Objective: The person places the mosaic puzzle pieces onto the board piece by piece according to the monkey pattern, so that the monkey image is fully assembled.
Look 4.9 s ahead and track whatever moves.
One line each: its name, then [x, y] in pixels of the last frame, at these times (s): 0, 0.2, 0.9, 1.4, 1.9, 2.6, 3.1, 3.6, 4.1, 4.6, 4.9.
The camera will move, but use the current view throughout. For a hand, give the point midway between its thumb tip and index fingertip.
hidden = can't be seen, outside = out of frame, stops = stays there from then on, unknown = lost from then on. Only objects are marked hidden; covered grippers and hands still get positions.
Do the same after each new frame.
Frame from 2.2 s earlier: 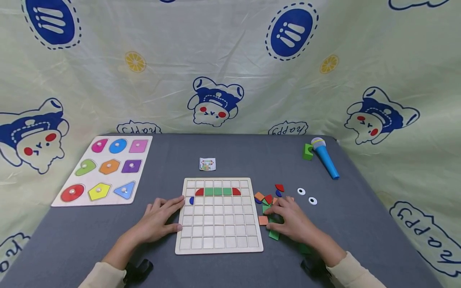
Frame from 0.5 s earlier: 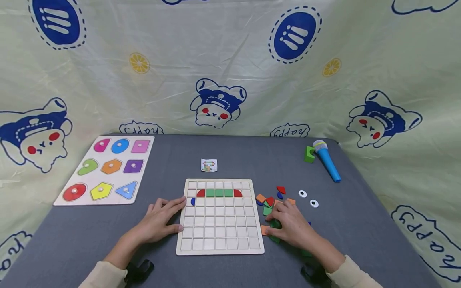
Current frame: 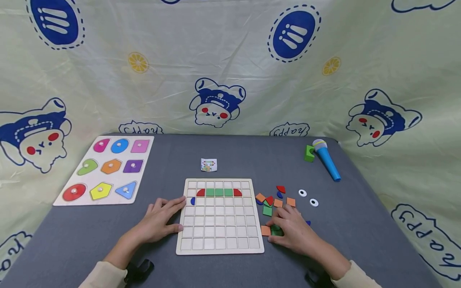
orange square tile: [266, 230] [266, 230] [237, 214] [205, 202] [202, 200] stops
right hand: [274, 232] [275, 231] [248, 214] [217, 201] [213, 199] [211, 200] [232, 193] [287, 188] [307, 191] stops

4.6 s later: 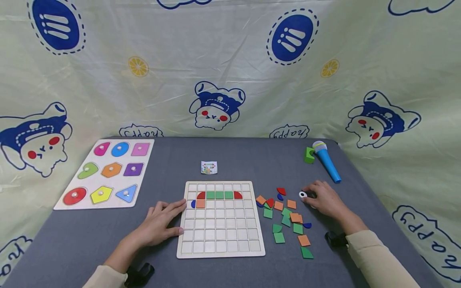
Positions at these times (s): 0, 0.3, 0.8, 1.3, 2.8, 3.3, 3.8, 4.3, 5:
round white eye piece: [303, 194] [303, 195] [293, 193] [256, 196] [209, 203] stops
right hand: [309, 194] [309, 195] [299, 193] [263, 197] [218, 202] [218, 203] [218, 202] [246, 194] [310, 201]

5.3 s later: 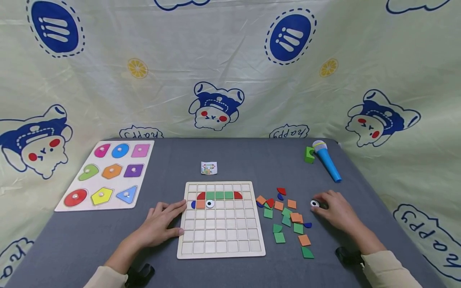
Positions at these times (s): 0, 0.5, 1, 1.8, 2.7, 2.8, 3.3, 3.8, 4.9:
round white eye piece: [315, 204] [315, 204] [307, 203] [240, 203] [229, 203] stops
right hand: [319, 203] [320, 205] [312, 203] [249, 203] [237, 203] [237, 203] [237, 203] [259, 196] [299, 203]

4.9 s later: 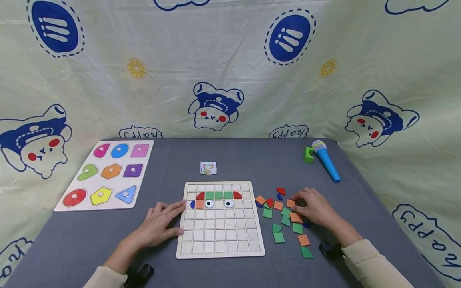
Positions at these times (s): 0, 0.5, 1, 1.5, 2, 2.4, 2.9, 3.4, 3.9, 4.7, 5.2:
orange square tile: [291, 204] [290, 204] [286, 199] [258, 199] [240, 202] stops
right hand: [298, 203] [299, 203] [295, 200] [266, 200] [250, 202] [247, 204] [247, 203] [249, 202] [273, 195] [288, 201] [288, 199]

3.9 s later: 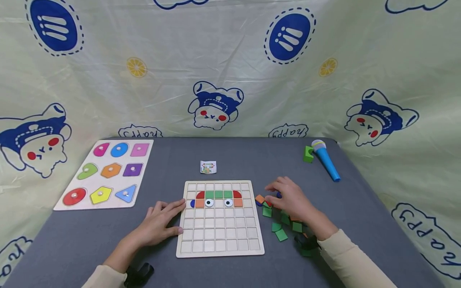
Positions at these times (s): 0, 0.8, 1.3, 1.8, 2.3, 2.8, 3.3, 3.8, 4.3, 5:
blue semicircle tile: [279, 195] [279, 195] [277, 192] [273, 191] [272, 190] [262, 193] [248, 200] stops
right hand: [272, 194] [287, 200] [288, 198] [281, 191] [277, 191] [268, 194] [255, 202] [252, 202] [252, 203] [264, 199]

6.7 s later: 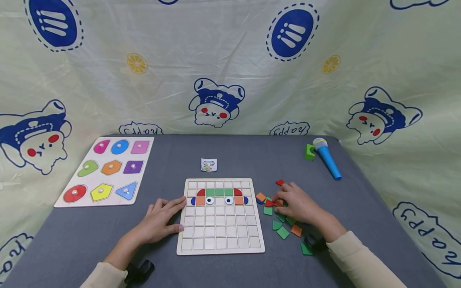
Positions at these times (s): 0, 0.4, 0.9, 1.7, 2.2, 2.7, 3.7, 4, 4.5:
red quarter-circle tile: [269, 204] [268, 206] [268, 205] [226, 209] [203, 210] stops
right hand: [281, 206] [276, 204] [277, 206] [238, 209] [217, 209] [212, 210] [221, 204] [246, 197] [278, 195]

